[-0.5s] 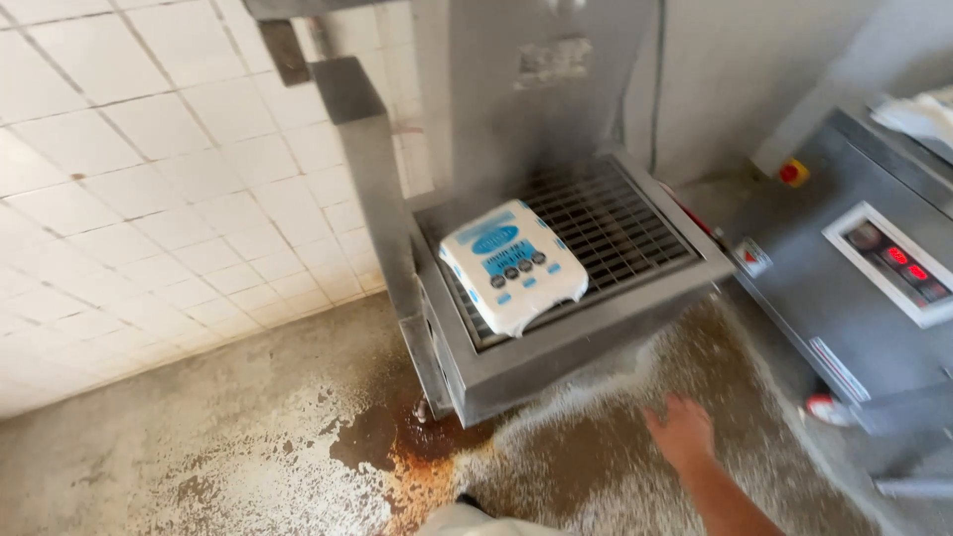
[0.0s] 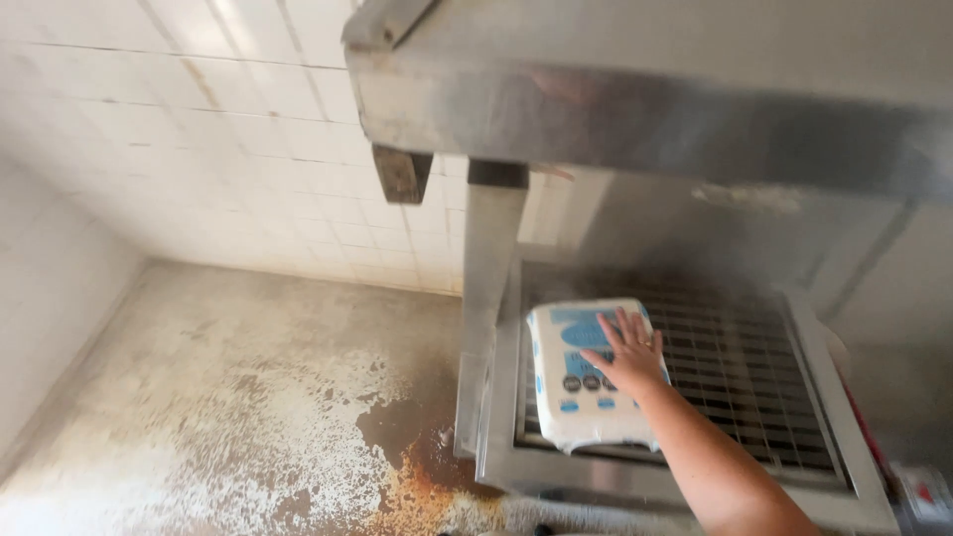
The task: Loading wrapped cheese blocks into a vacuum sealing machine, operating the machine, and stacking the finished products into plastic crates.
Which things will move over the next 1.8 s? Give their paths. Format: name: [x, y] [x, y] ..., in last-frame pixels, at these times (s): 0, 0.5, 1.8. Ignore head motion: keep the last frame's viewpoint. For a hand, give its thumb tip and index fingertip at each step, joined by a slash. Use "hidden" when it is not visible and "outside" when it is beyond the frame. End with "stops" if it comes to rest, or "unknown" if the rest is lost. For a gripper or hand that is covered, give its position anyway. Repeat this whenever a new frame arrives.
wrapped white cheese block with blue label: [596, 374] [589, 387] [460, 505]
right hand: [577, 346]/[597, 314] [595, 329]/[624, 320] [507, 518]/[501, 504]

